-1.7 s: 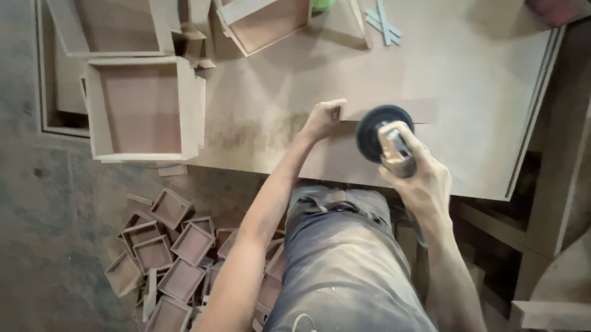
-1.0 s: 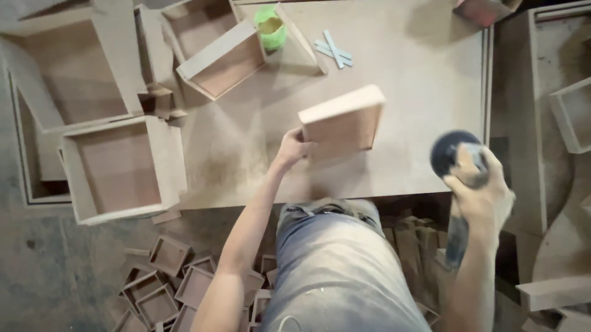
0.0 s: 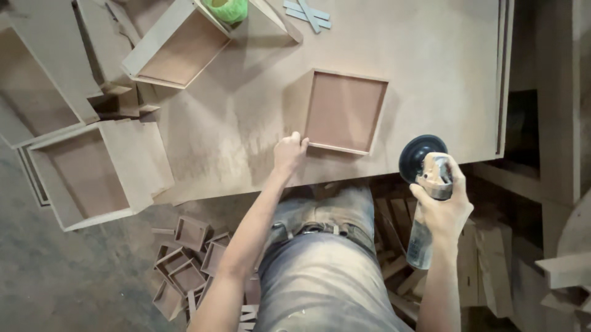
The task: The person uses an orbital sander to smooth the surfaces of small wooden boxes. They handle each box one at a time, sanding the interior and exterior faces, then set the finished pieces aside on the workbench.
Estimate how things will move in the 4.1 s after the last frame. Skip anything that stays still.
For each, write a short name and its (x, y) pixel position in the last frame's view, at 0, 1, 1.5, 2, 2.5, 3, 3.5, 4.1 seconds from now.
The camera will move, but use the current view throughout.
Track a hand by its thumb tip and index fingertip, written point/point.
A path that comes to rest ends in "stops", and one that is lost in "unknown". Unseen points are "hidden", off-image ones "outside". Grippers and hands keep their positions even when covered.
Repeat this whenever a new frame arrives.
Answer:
handheld disc sander: (432, 183) (329, 87) (399, 89) (434, 147) (428, 133) (345, 87) (372, 93) (437, 171)
small square wooden box: (346, 113) (358, 115) (351, 116) (351, 111) (351, 113) (354, 120) (347, 119) (356, 113)
left hand: (309, 139)/(299, 143) (320, 144)/(314, 151) (318, 144)/(312, 152) (331, 77)/(326, 74) (308, 123)/(306, 122) (307, 132)/(307, 124) (306, 133)/(306, 129) (328, 102)/(328, 74)
right hand: (413, 185)/(447, 158) (325, 106)/(322, 67) (384, 97)/(411, 62) (415, 148)/(453, 123) (408, 135)/(444, 109) (335, 104)/(346, 67) (361, 107)/(379, 70) (418, 169)/(453, 148)

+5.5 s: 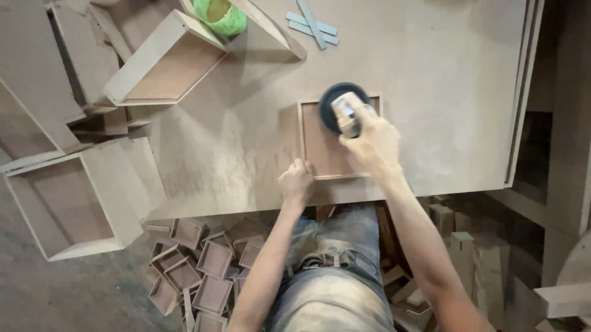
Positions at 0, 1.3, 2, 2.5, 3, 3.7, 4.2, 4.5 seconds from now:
handheld disc sander: (349, 118) (436, 243) (450, 249) (441, 223) (358, 146) (340, 126) (393, 103) (318, 144)
small square wooden box: (338, 138) (350, 124) (364, 144) (355, 124) stops
left hand: (306, 160)/(302, 168) (345, 171)/(344, 165) (337, 142)/(341, 139) (305, 126)/(297, 131) (343, 160)/(329, 168) (346, 170)/(333, 168) (335, 162)/(331, 169) (344, 166)/(333, 164)
right hand: (342, 135)/(349, 96) (419, 244)/(453, 224) (431, 246)/(472, 230) (422, 224)/(461, 200) (350, 163)/(357, 126) (343, 144)/(331, 109) (379, 114)/(390, 70) (323, 164)/(311, 129)

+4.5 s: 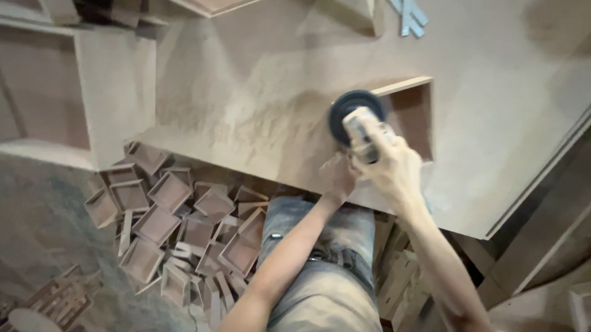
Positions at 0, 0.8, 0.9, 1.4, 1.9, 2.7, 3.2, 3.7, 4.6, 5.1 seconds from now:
handheld disc sander: (365, 136) (484, 138) (467, 131) (449, 121) (455, 190) (409, 208) (364, 168) (385, 197) (388, 212) (396, 188)
small square wooden box: (392, 127) (385, 125) (385, 125) (388, 128) (401, 133) (421, 128) (422, 130) (423, 135) (404, 110) (403, 108)
left hand: (364, 164)/(353, 156) (343, 150)/(328, 146) (330, 126)/(322, 111) (338, 102)/(343, 95) (342, 102)/(346, 96) (386, 95)/(371, 99) (388, 98)/(378, 97) (388, 101)/(378, 100) (391, 61)/(399, 53) (385, 63)/(395, 54)
right hand: (359, 158)/(367, 118) (458, 139)/(514, 105) (440, 141)/(492, 107) (427, 132)/(470, 98) (433, 191)/(477, 174) (389, 211)/(428, 196) (348, 180)/(370, 152) (366, 204)/(398, 183) (375, 218)/(399, 198) (381, 201)/(401, 176)

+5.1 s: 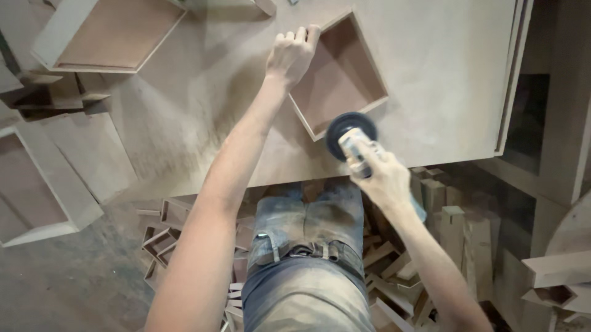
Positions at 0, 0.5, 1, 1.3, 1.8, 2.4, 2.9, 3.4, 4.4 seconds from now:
handheld disc sander: (360, 154) (449, 148) (471, 229) (477, 241) (465, 264) (494, 232) (448, 193) (434, 194) (419, 195)
small square wooden box: (335, 76) (330, 76) (317, 62) (364, 85) outside hidden hidden hidden hidden
small square wooden box: (111, 33) (111, 33) (111, 33) (111, 33) (111, 33) (111, 33) (111, 33) (140, 86) (339, 124)
left hand: (304, 43)/(307, 31) (305, 42)/(307, 22) (328, 105)/(336, 98) (334, 111)/(337, 108) outside (312, 105)/(308, 97) (219, 148)/(204, 134) (167, 89)/(155, 73) (307, 111)/(304, 97)
right hand: (355, 173)/(358, 140) (427, 153)/(470, 124) (459, 221)/(508, 233) (485, 239)/(500, 248) (473, 264)/(474, 266) (511, 229)/(515, 218) (457, 185)/(454, 174) (436, 191)/(441, 177) (403, 196)/(457, 169)

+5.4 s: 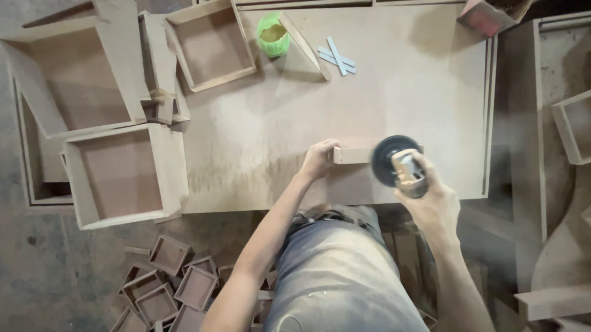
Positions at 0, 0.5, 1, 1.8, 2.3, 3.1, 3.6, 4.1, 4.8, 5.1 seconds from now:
handheld disc sander: (406, 173) (366, 176) (369, 173) (396, 175) (388, 184) (423, 185) (418, 186) (479, 244) (416, 199) (349, 174)
small square wooden box: (371, 159) (386, 153) (383, 151) (375, 151) (387, 151) (396, 157) (392, 160) (386, 153) (358, 162) (357, 158)
left hand: (337, 158)/(338, 149) (335, 154)/(339, 148) (332, 154)/(338, 146) (332, 156)/(334, 153) (334, 163)/(334, 155) (333, 167)/(332, 162) (329, 167)/(328, 162) (333, 172)/(338, 157) (322, 162)/(323, 141) (318, 155)/(324, 143)
right hand: (396, 190)/(415, 152) (365, 196)/(367, 157) (365, 189)/(375, 151) (383, 191)/(405, 155) (384, 201)/(392, 165) (410, 198)/(434, 166) (406, 200)/(429, 167) (457, 238)/(504, 232) (397, 207)/(432, 177) (341, 191)/(351, 152)

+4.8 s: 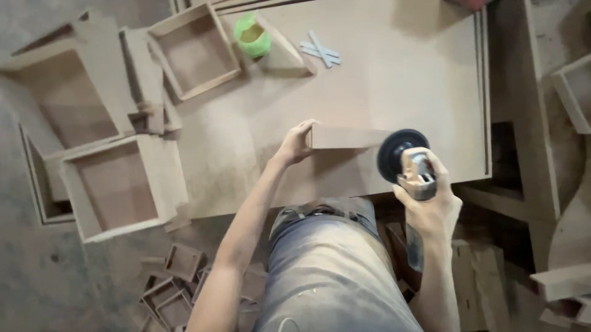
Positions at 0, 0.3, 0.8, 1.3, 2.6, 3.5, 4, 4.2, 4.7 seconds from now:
handheld disc sander: (414, 177) (342, 156) (390, 160) (466, 219) (327, 159) (350, 149) (333, 162) (351, 166) (354, 158)
left hand: (321, 147)/(320, 125) (318, 140)/(322, 127) (319, 142)/(319, 128) (331, 162)/(333, 143) (317, 143)/(320, 131) (318, 144)/(316, 135) (318, 142)/(316, 137) (315, 148)/(317, 138) (318, 150)/(319, 140)
right hand: (394, 187)/(428, 153) (336, 175)/(343, 134) (382, 181)/(397, 138) (443, 216)/(488, 199) (330, 175)/(322, 138) (349, 168)/(349, 124) (335, 184)/(330, 144) (350, 184)/(350, 145) (353, 174)/(356, 139)

